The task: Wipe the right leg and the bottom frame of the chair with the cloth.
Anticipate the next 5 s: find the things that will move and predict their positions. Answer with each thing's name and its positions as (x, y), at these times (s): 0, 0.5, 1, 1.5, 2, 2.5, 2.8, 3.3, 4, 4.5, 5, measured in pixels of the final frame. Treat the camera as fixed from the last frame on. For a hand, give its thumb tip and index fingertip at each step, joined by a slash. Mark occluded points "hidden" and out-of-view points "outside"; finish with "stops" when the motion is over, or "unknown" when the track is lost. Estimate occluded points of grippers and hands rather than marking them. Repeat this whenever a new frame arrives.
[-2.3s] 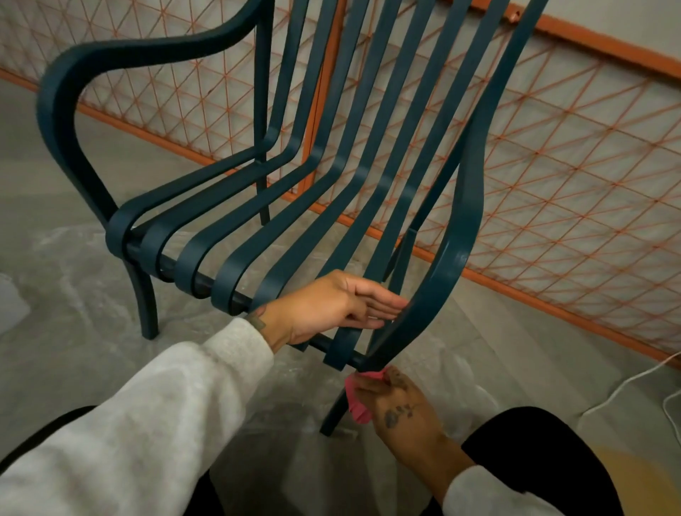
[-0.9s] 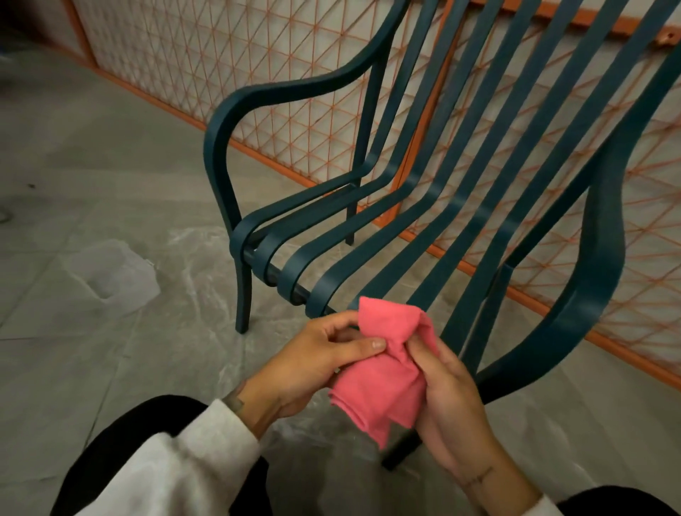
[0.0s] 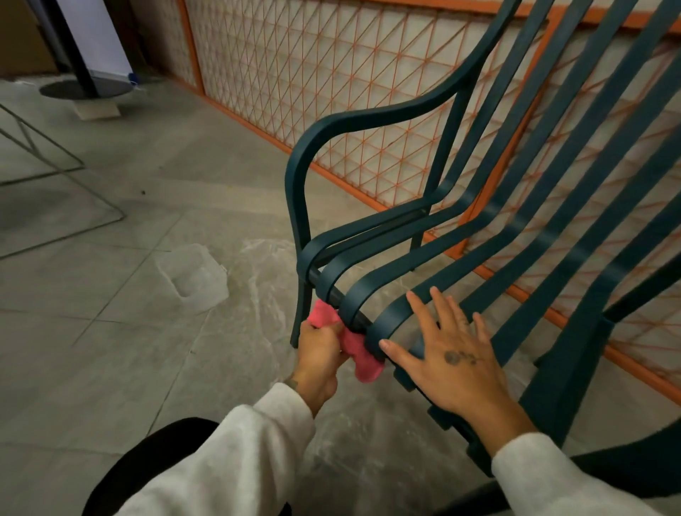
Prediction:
pink cloth: (346, 338) (355, 351) (354, 347) (335, 325) (303, 294) (308, 297) (304, 297) (331, 328) (361, 363) (382, 386) (421, 419)
left hand: (342, 328)/(348, 314) (345, 339)/(351, 325) (343, 332)/(350, 319) (327, 313)/(333, 300) (296, 292)/(294, 271) (301, 294)/(301, 274) (300, 298)/(291, 270) (328, 329)/(323, 304) (357, 363)/(350, 339) (383, 386)/(385, 361) (410, 418)/(418, 397)
right hand: (385, 339)/(414, 286) (379, 340)/(413, 284) (381, 337)/(412, 285) (383, 341)/(412, 285) (384, 335)/(412, 283) (383, 335)/(412, 283) (384, 335)/(412, 285) (387, 331)/(411, 287) (403, 318)/(412, 290) (426, 297)/(414, 285) (436, 326)/(439, 304)

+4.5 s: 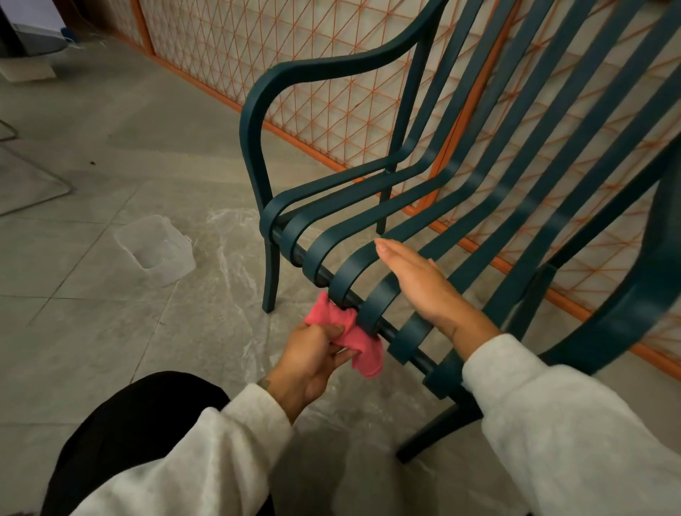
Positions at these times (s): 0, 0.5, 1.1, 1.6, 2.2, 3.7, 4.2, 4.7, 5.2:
pink cloth: (346, 331) (383, 359) (404, 384) (433, 414) (442, 425) outside (606, 391) (610, 341) outside
left hand: (346, 331)/(348, 308) (373, 359)/(381, 341) (394, 379)/(404, 360) (424, 408)/(429, 387) (423, 410)/(433, 394) (586, 335)/(604, 305) (586, 360)/(597, 325) (590, 234)/(585, 245) (618, 292)/(644, 273)
right hand: (382, 243)/(373, 235) (393, 271)/(398, 253) (395, 284)/(398, 256) (398, 283)/(398, 259) (394, 295)/(400, 266) outside (591, 394)/(660, 351) (579, 398)/(550, 352) (663, 339)/(673, 280)

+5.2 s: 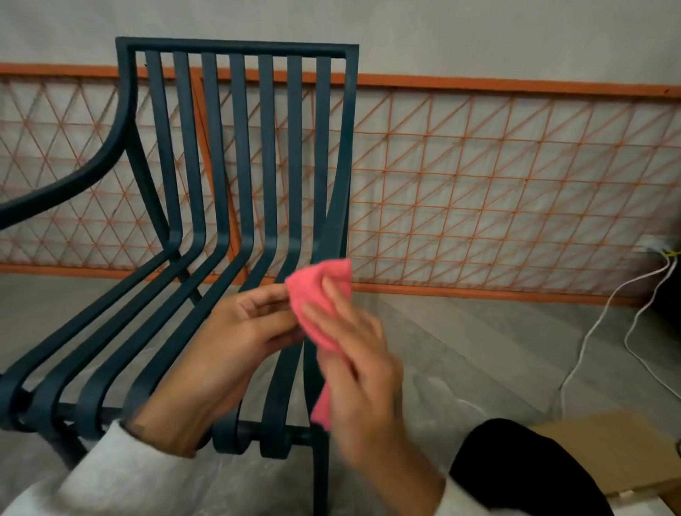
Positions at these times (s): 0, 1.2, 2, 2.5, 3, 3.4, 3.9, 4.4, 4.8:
pink cloth: (319, 303) (317, 306) (317, 446) (330, 447) (333, 439) (330, 462) (329, 462) (302, 470) (303, 471)
left hand: (302, 316)/(314, 291) (302, 313)/(318, 293) (304, 419)/(308, 377) (313, 418)/(316, 388) (315, 418)/(316, 389) (314, 418)/(312, 388) (309, 421)/(315, 392) (306, 420)/(312, 389) (306, 418)/(311, 386)
right hand: (328, 337)/(309, 299) (324, 343)/(302, 301) (321, 441)/(325, 395) (334, 430)/(335, 394) (336, 426)/(338, 387) (334, 446)/(339, 404) (332, 446)/(335, 415) (310, 450)/(314, 438) (295, 484)/(308, 474)

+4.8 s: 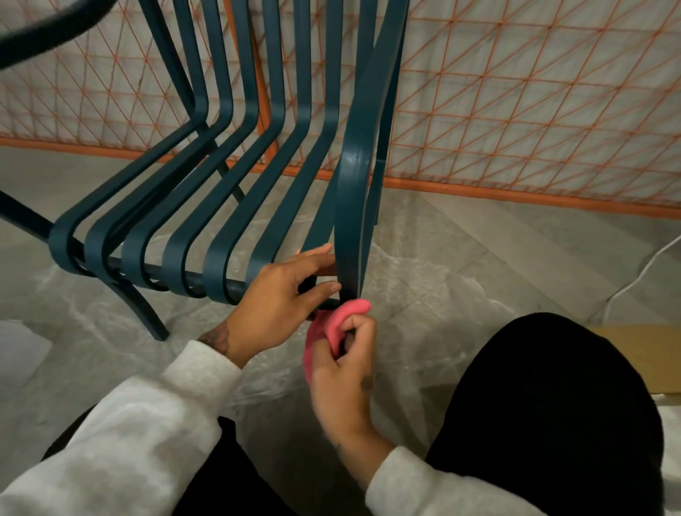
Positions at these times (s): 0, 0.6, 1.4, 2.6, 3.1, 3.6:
pink cloth: (330, 330) (322, 331) (355, 304) (370, 146) (366, 70) (375, 58)
left hand: (335, 285)/(342, 257) (328, 288)/(341, 261) (338, 285)/(346, 265) (333, 153)/(348, 168) (337, 99)/(356, 109) (365, 92)/(371, 92)
right hand: (322, 340)/(335, 333) (314, 333)/(313, 301) (359, 302)/(371, 251) (388, 189)/(365, 137) (389, 87)/(344, 59) (393, 77)/(358, 43)

